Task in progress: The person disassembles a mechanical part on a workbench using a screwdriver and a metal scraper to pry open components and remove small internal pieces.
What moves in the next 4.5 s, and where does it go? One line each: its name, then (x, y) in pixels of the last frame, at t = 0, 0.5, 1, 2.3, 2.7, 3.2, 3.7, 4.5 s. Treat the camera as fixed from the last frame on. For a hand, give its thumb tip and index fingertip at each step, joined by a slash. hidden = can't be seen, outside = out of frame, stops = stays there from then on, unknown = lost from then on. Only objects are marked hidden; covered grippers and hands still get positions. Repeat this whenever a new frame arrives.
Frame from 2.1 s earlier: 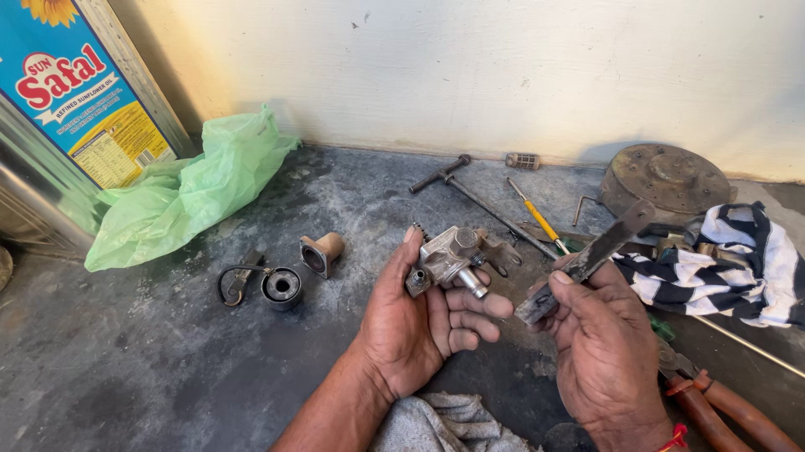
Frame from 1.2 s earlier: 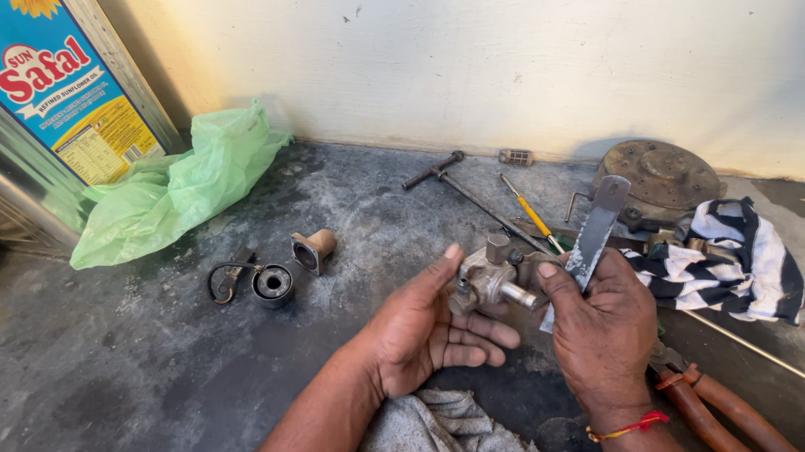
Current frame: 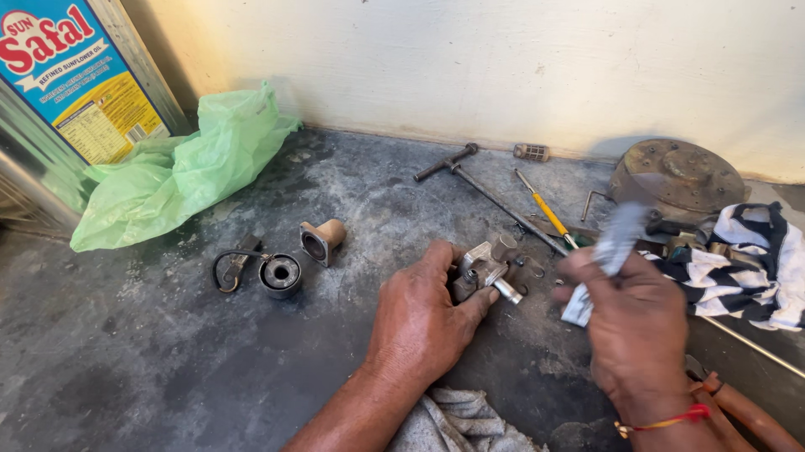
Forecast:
metal valve body with stem: (485, 269) (495, 276) (501, 275) (497, 274) (495, 271) (490, 277) stops
flat hacksaw-blade scraper: (611, 251) (646, 243) (580, 262) (541, 287) (466, 328) (595, 315) (519, 368) (600, 290)
left hand: (494, 295)/(463, 270) (495, 303)/(473, 272) (499, 305)/(482, 259) (500, 303)/(484, 255) (499, 298)/(479, 262) (492, 308)/(467, 275) (485, 310)/(463, 276) (471, 263)/(469, 262)
right hand: (576, 257)/(574, 256) (574, 274)/(580, 252) (545, 290)/(545, 279) (533, 288)/(531, 273) (508, 319)/(501, 300) (534, 292)/(537, 281) (517, 326)/(509, 304) (540, 285)/(543, 273)

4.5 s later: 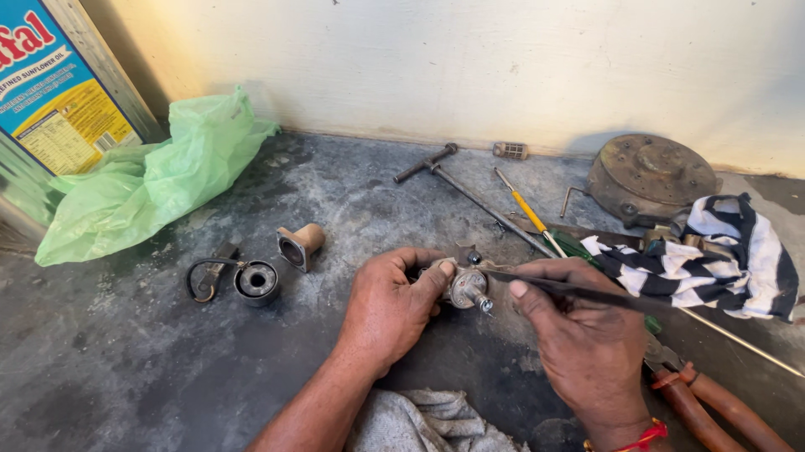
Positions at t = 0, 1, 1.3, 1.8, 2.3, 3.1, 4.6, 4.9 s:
metal valve body with stem: (464, 284) (463, 288) (459, 289) (456, 292) (458, 314) stops
flat hacksaw-blade scraper: (576, 290) (560, 285) (548, 281) (534, 282) (537, 252) (541, 252) (546, 269) (542, 274)
right hand: (518, 287)/(521, 274) (494, 294)/(503, 284) (491, 293)/(499, 283) (476, 291)/(481, 279) (478, 290)/(485, 282) (484, 294)/(497, 292) stops

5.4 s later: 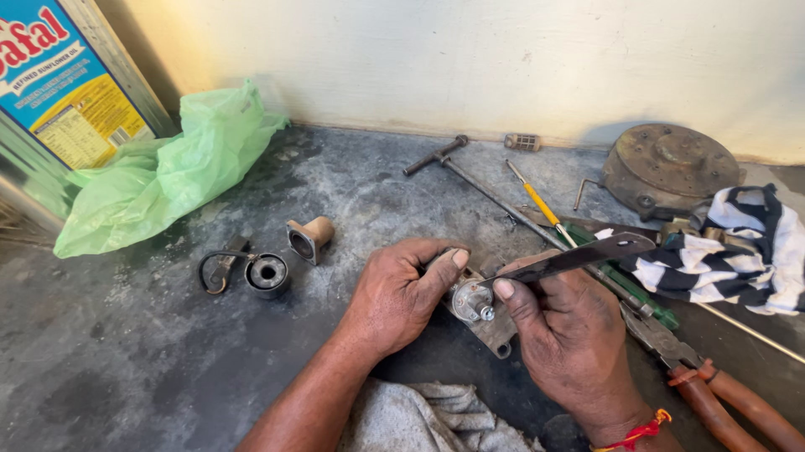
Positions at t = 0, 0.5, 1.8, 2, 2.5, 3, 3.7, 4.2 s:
flat hacksaw-blade scraper: (566, 260) (561, 254) (549, 264) (541, 265) (554, 260) (557, 264) stops
right hand: (503, 283)/(509, 274) (501, 285)/(506, 277) (488, 287)/(493, 275) (489, 291)/(496, 275) (494, 286)/(500, 272) stops

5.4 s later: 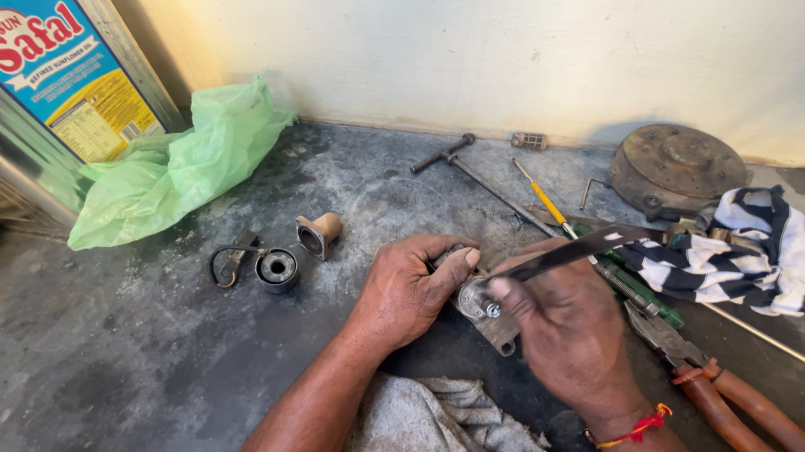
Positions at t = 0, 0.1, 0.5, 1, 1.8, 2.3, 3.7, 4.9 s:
metal valve body with stem: (482, 301) (477, 306) (465, 296) (482, 301) (481, 304) (484, 299) (476, 289) (468, 290)
flat hacksaw-blade scraper: (561, 255) (535, 266) (521, 258) (558, 236) (545, 242) (553, 258) (603, 294) (568, 307)
left hand: (473, 257)/(472, 251) (474, 255)/(470, 248) (473, 256)/(472, 249) (472, 256)/(473, 252) (473, 258)/(473, 253) (471, 256)/(468, 253) (467, 250)/(458, 259) (463, 246)/(460, 247)
right hand: (492, 287)/(499, 277) (482, 288)/(490, 274) (475, 294)/(483, 279) (483, 280)/(485, 274) (494, 287)/(502, 273) (505, 287)/(512, 271) (531, 285)/(541, 284) (493, 302)/(496, 287)

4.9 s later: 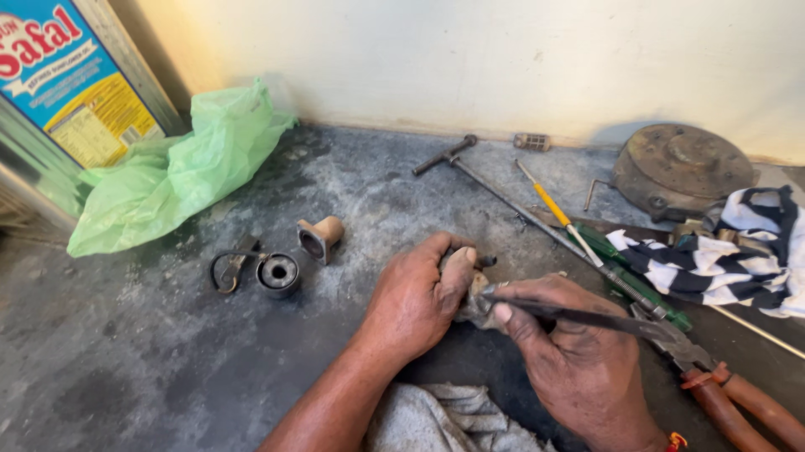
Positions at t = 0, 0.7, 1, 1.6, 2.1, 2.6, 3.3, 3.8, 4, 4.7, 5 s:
metal valve body with stem: (475, 298) (480, 298) (480, 292) (474, 281) (478, 257) (503, 260) (489, 264) (493, 271) stops
flat hacksaw-blade scraper: (579, 315) (584, 310) (587, 305) (591, 280) (706, 286) (675, 293) (699, 305) (649, 267) (651, 258) (628, 255) (641, 259)
left hand: (470, 252)/(467, 253) (473, 251)/(466, 262) (476, 247)/(465, 259) (471, 252)/(469, 246) (445, 242)/(459, 233) (484, 277)/(474, 222) (486, 288)/(476, 236) (496, 291)/(481, 242) stops
right hand: (501, 309)/(505, 295) (503, 308)/(501, 292) (505, 299)/(505, 285) (512, 295)/(510, 288) (596, 267)/(574, 262) (579, 258)/(546, 268) (592, 267)/(581, 247) (549, 274)/(558, 257) (549, 272)/(570, 252) (534, 276)/(559, 256) (542, 268)/(564, 255)

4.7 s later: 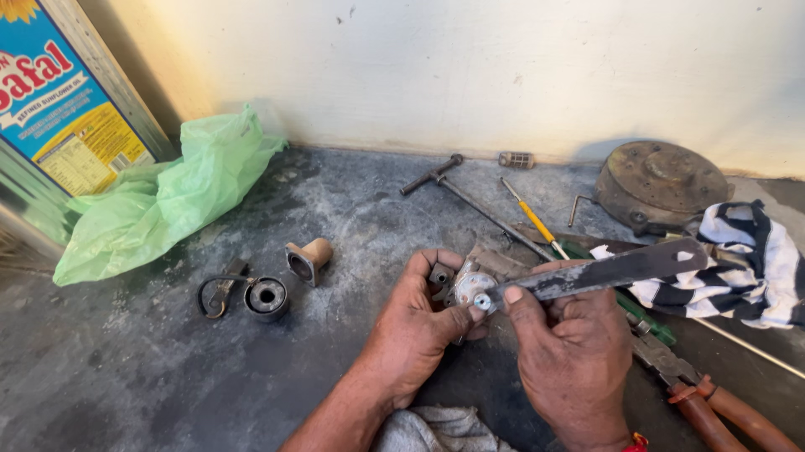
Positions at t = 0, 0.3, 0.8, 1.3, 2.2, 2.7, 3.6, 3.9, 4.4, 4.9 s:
metal valve body with stem: (475, 288) (476, 292) (472, 290) (478, 291) (485, 294) (443, 257) (473, 285) (479, 290) stops
flat hacksaw-blade scraper: (599, 272) (611, 276) (604, 272) (589, 288) (571, 302) (515, 303) (481, 353) stops
yellow-handled screwdriver: (533, 218) (533, 218) (533, 218) (533, 218) (533, 218) (533, 218) (575, 213) (637, 272) (658, 283) (604, 285)
left hand: (479, 309)/(463, 265) (480, 310)/(467, 264) (477, 307)/(463, 263) (487, 313)/(471, 267) (500, 323)/(484, 272) (449, 276)/(430, 237) (490, 321)/(463, 249) (494, 327)/(471, 255) stops
right hand: (515, 292)/(538, 271) (522, 284)/(542, 271) (514, 289)/(532, 276) (507, 298)/(523, 285) (510, 306)/(513, 311) (508, 318)/(539, 350) (621, 246)/(626, 226) (738, 250)/(718, 237) (768, 295)/(748, 281) (742, 276)/(697, 292)

